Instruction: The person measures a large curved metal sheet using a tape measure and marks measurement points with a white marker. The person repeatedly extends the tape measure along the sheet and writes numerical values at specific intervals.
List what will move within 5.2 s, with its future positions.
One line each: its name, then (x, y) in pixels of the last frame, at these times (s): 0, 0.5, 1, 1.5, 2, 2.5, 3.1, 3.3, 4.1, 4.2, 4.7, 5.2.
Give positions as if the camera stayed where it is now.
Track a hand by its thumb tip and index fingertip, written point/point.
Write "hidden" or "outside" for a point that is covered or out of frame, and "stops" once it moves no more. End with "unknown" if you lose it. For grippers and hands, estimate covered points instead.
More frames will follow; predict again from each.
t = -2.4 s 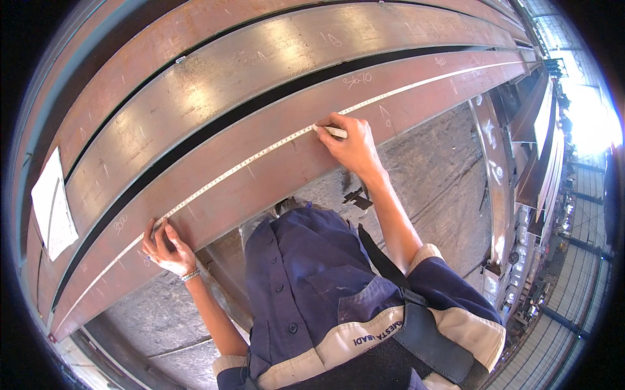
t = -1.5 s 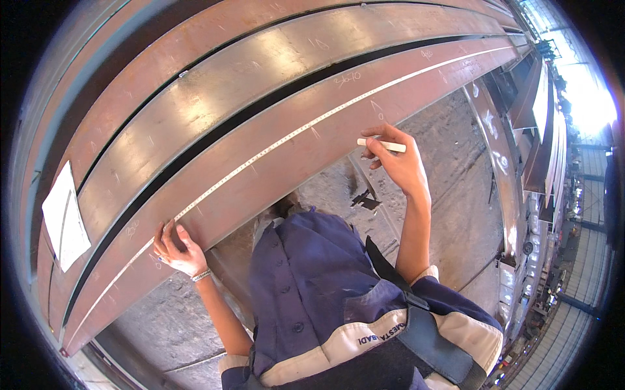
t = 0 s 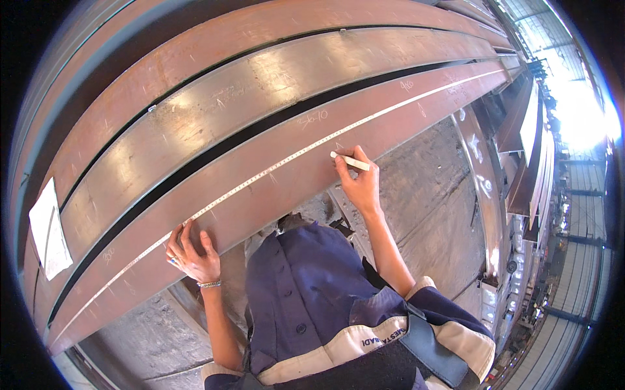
white chalk marker stick: (351, 161) (360, 140) (344, 145) (342, 146) (342, 146) (349, 148) (363, 145) (368, 143) (370, 142) (371, 142) (387, 123) (385, 124)
left hand: (203, 230)/(188, 220) (200, 232)/(183, 223) (198, 233)/(183, 226) (195, 234)/(183, 226) (197, 234)/(184, 226) (196, 234)/(184, 227) (195, 233)/(184, 226) (197, 233)/(184, 225) (194, 234)/(182, 226) (194, 234)/(181, 226) (192, 235)/(178, 228) (189, 237)/(176, 232)
right hand: (337, 158)/(340, 156) (347, 138)/(347, 135) (333, 146)/(334, 140) (332, 146)/(332, 141) (331, 146)/(332, 139) (342, 152)/(344, 149) (352, 146)/(352, 142) (356, 144)/(356, 139) (359, 142)/(360, 138) (362, 141)/(361, 138) (380, 121)/(379, 119) (377, 123)/(376, 118)

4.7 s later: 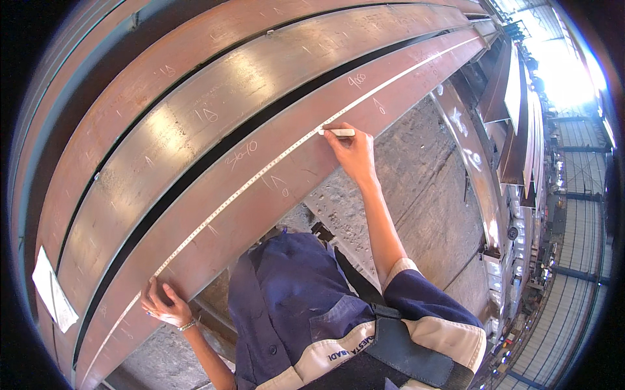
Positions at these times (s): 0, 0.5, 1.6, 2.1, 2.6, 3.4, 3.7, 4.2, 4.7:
white chalk marker stick: (337, 133) (333, 134) (331, 131) (340, 125) (334, 130) (339, 129) (348, 121) (366, 165) (362, 270)
left hand: (164, 283)/(151, 277) (162, 285)/(150, 281) (163, 286)/(151, 282) (163, 286)/(150, 282) (162, 286)/(149, 282) (162, 286)/(149, 282) (162, 285)/(149, 280) (159, 276)/(143, 274) (236, 301)/(228, 302)
right hand: (327, 133)/(327, 128) (323, 136)/(322, 128) (324, 135)/(323, 129) (330, 128)/(329, 124) (323, 134)/(323, 127) (335, 134)/(334, 128) (337, 128)/(336, 122) (355, 171)/(361, 169) (355, 272)/(360, 270)

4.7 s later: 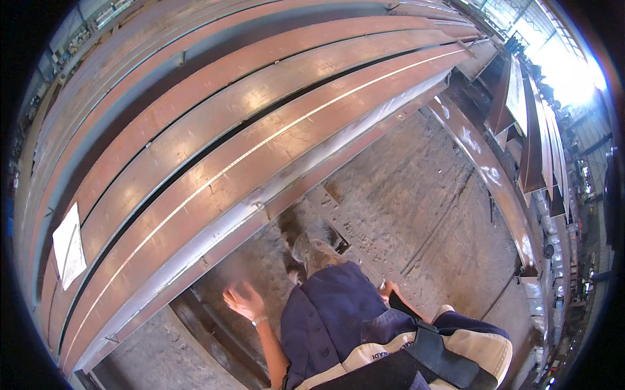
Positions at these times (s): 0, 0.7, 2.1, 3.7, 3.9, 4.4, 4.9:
white chalk marker stick: (383, 286) hidden (459, 185) (355, 105) stops
left hand: (241, 282)/(233, 281) (256, 293)/(251, 295) (211, 224)/(225, 231) (229, 222)/(229, 232) stops
right hand: (374, 288)/(380, 286) (385, 289)/(387, 287) (455, 182)/(454, 186) (348, 107)/(346, 105) stops

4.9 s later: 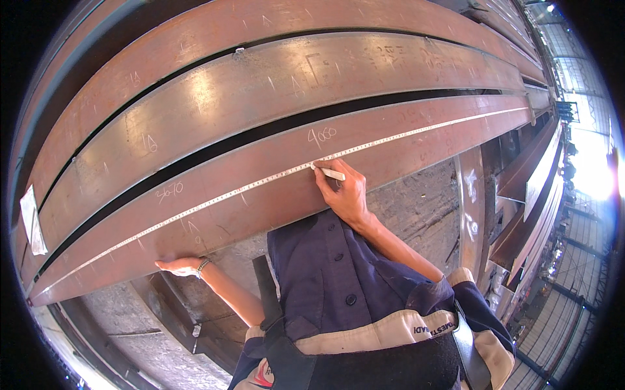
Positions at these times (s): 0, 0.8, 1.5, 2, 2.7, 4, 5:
white chalk marker stick: (329, 173) (336, 167) (328, 171) (362, 164) (391, 166) (377, 159) (376, 158)
right hand: (317, 170)/(318, 164) (321, 167)/(322, 164) (316, 167)/(317, 161) (347, 160)/(346, 157) (382, 158)/(375, 149) (373, 155)/(375, 147) (372, 155)/(372, 147)

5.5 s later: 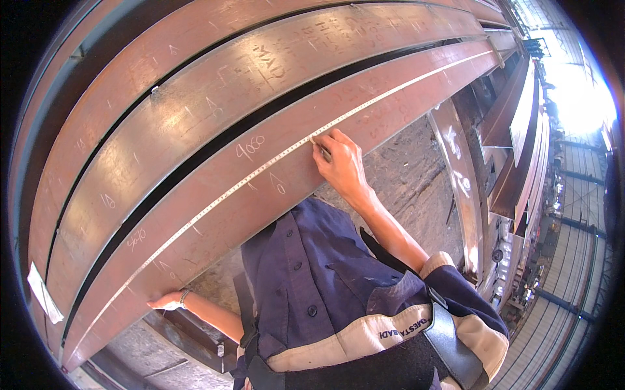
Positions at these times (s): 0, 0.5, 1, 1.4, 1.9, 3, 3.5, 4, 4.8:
white chalk marker stick: (322, 150) (322, 150) (322, 149) (335, 155) (343, 152) (370, 142) (371, 133) (371, 125) (365, 122)
left hand: (142, 299)/(147, 294) (141, 300)/(147, 294) (141, 299)/(148, 293) (141, 298)/(148, 292) (141, 297)/(150, 293) (217, 211)/(206, 206) (285, 175)/(275, 162) stops
right hand: (317, 148)/(316, 141) (317, 147)/(314, 138) (317, 148)/(314, 139) (335, 154)/(336, 153) (338, 151)/(342, 146) (365, 139)/(368, 136) (366, 131)/(369, 127) (366, 122)/(367, 118) (360, 119)/(360, 115)

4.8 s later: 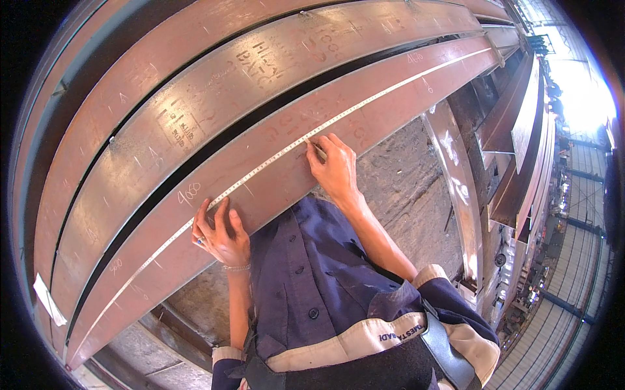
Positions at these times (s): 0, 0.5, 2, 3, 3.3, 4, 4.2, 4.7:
white chalk marker stick: (316, 150) (315, 149) (362, 134) (364, 120) (363, 120) (382, 122) (392, 121) (400, 145)
left hand: (232, 210)/(224, 200) (232, 210)/(225, 200) (223, 212)/(210, 202) (217, 215)/(201, 210) (216, 216)/(200, 211) (216, 214)/(200, 211) (216, 214)/(199, 211) (225, 193)/(208, 190)
right hand: (310, 147)/(312, 142) (309, 147)/(312, 143) (356, 132)/(363, 133) (359, 119)/(359, 113) (358, 119)/(359, 114) (383, 121)/(383, 120) (389, 120)/(388, 117) (396, 143)/(397, 140)

